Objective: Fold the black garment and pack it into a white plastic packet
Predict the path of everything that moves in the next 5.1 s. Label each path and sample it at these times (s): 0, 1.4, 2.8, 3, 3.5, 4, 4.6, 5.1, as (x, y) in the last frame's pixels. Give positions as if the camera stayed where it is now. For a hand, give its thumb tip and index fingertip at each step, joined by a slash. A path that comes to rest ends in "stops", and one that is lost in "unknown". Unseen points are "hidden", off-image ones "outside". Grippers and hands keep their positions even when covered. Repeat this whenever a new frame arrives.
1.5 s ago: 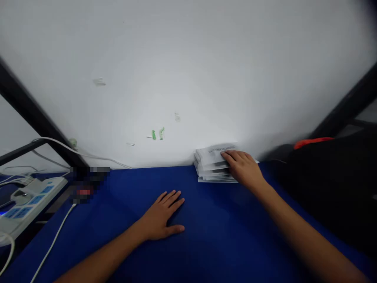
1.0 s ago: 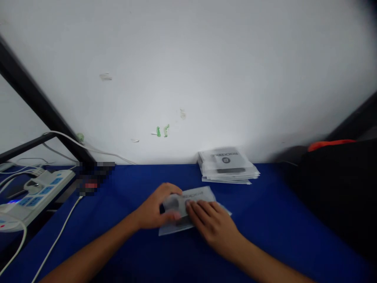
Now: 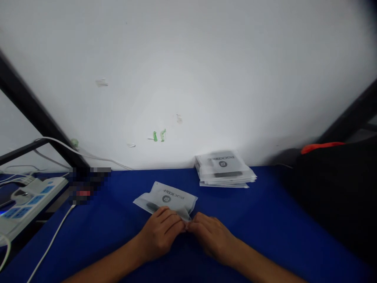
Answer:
white translucent plastic packet: (167, 202) (175, 190) (179, 185) stops
black fabric garment: hidden (172, 207) (195, 236) (192, 236) (193, 232) (197, 237) (193, 230) (203, 256)
left hand: (181, 227)/(186, 229) (167, 202)/(167, 206) (171, 238)/(182, 203) (153, 245)/(170, 218) (150, 220)/(153, 211) (165, 238)/(175, 235) (164, 229)/(165, 219) outside/(159, 274)
right hand: (194, 230)/(187, 235) (177, 210)/(168, 198) (227, 228)/(216, 235) (230, 226)/(218, 234) (242, 232)/(230, 231) (236, 233)/(230, 232) (223, 230)/(218, 219) (243, 240)/(241, 236)

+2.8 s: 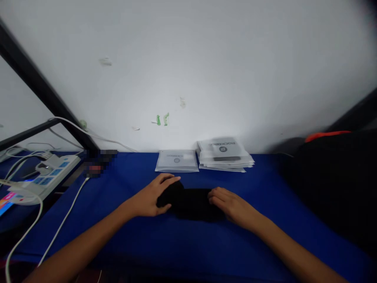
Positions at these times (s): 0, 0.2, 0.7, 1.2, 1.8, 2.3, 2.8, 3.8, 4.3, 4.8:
white translucent plastic packet: (223, 150) (223, 150) (223, 150) (223, 150) (223, 150) (223, 150) (218, 149) (182, 187) (189, 190) (187, 197)
black fabric garment: (190, 203) (187, 203) (188, 201) (190, 203) (189, 199) (191, 212) (187, 233) stops
left hand: (170, 207)/(181, 180) (154, 212)/(170, 192) (152, 193)/(156, 187) (165, 207)/(174, 205) (164, 201)/(166, 193) (159, 238)/(159, 230) (172, 222)/(176, 194) (173, 193)/(177, 191) (172, 191)/(176, 194) (177, 220)/(175, 218)
right hand: (220, 203)/(209, 208) (223, 202)/(211, 208) (232, 206)/(222, 205) (227, 206)/(222, 206) (216, 204)/(212, 196) (231, 210)/(230, 207) (233, 160)/(220, 150) (211, 196)/(205, 198) (216, 199)/(206, 200) (222, 206)/(216, 208)

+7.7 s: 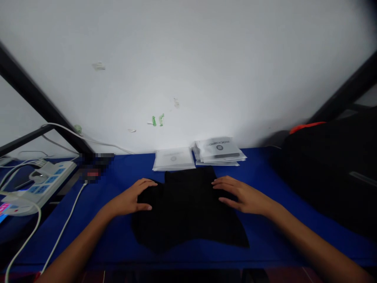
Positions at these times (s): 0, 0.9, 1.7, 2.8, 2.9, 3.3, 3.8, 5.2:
white translucent plastic packet: (220, 149) (220, 149) (220, 149) (194, 168) (186, 185) (184, 182) (173, 186) (190, 181)
black fabric garment: (187, 195) (187, 193) (189, 206) (191, 220) stops
left hand: (151, 207)/(158, 186) (163, 170)/(164, 171) (157, 214)/(157, 210) (175, 231)/(171, 178) (178, 209)/(173, 182) (163, 187)/(165, 188) (190, 200)/(191, 200) (183, 193)/(184, 193)
right hand: (222, 200)/(212, 190) (210, 170)/(208, 167) (224, 201)/(229, 201) (203, 174)/(194, 165) (192, 191)/(186, 183) (214, 190)/(209, 191) (201, 202)/(201, 208) (193, 195)/(185, 188)

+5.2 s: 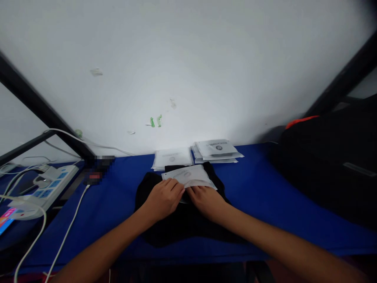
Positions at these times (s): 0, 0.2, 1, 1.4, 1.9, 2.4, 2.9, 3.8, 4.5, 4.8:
white translucent plastic packet: (188, 178) (187, 178) (174, 154) stops
black fabric garment: hidden (186, 196) (189, 194) (188, 191) (187, 191) (186, 192) (188, 192) (187, 197) (189, 221) (189, 221)
left hand: (183, 191)/(184, 191) (175, 197)/(190, 179) (179, 171)/(177, 158) (181, 198)/(187, 176) (165, 206)/(167, 181) (146, 190)/(150, 187) (169, 214)/(173, 200) (170, 194)/(168, 191) (180, 214)/(181, 191) (179, 225)/(180, 190)
right hand: (192, 192)/(185, 186) (192, 190)/(186, 187) (202, 207)/(188, 203) (204, 198)/(194, 192) (221, 189)/(209, 189) (227, 196)/(212, 192) (225, 199)/(210, 187) (205, 192)/(206, 190) (222, 162)/(215, 155) (223, 151)/(218, 148)

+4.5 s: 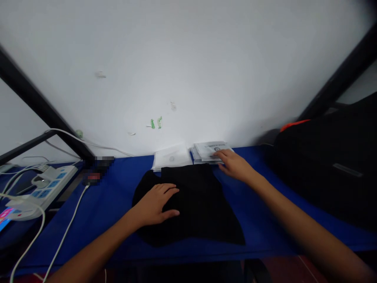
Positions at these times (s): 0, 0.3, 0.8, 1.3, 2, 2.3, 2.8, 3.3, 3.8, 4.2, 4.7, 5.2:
white translucent plastic packet: (213, 150) (214, 149) (189, 177) (171, 181) (183, 187) (184, 184) (182, 179) (183, 184) (183, 167) (182, 158) (180, 160) (174, 154)
black fabric garment: hidden hidden hidden hidden hidden hidden hidden hidden (208, 212) (191, 190) stops
left hand: (179, 213)/(180, 191) (178, 224)/(179, 190) (172, 190)/(179, 190) (186, 196)/(188, 191) (174, 209)/(170, 206) (184, 199)/(180, 202) (183, 188)/(184, 189) (171, 208)/(188, 186) (154, 180)/(171, 164) (172, 171)/(176, 155) (180, 175)/(178, 162) (178, 167)/(176, 160)
right hand: (220, 163)/(213, 157) (221, 153)/(216, 150) (192, 185)/(186, 179) (198, 193)/(194, 193) (214, 197)/(210, 202) (210, 206)/(201, 207) (193, 196)/(182, 189) (192, 198)/(188, 195) (223, 229)/(201, 215) (200, 194)/(188, 188) (204, 195)/(188, 189) (205, 194)/(190, 190)

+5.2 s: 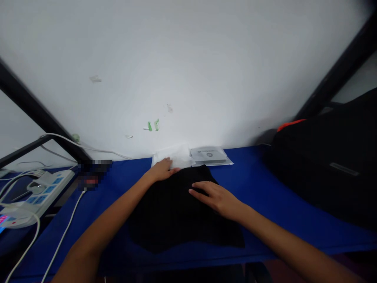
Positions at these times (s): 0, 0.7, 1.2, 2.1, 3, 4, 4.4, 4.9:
white translucent plastic packet: (210, 156) (210, 156) (210, 156) (210, 156) (210, 156) (206, 156) (214, 151) (186, 181)
black fabric garment: (187, 193) (185, 193) (180, 193) (183, 194) (184, 201) (188, 206) stops
left hand: (177, 170)/(174, 162) (170, 215)/(172, 186) (143, 191)/(145, 173) (157, 178)/(160, 179) (161, 197)/(160, 193) (172, 225)/(174, 193) (164, 215)/(160, 208) (172, 197)/(174, 199)
right hand: (203, 197)/(189, 193) (210, 192)/(201, 193) (221, 188)/(209, 190) (206, 176)/(206, 179) (208, 194)/(209, 191) (219, 164)/(210, 155) (228, 156)/(224, 150) (201, 187)/(192, 182)

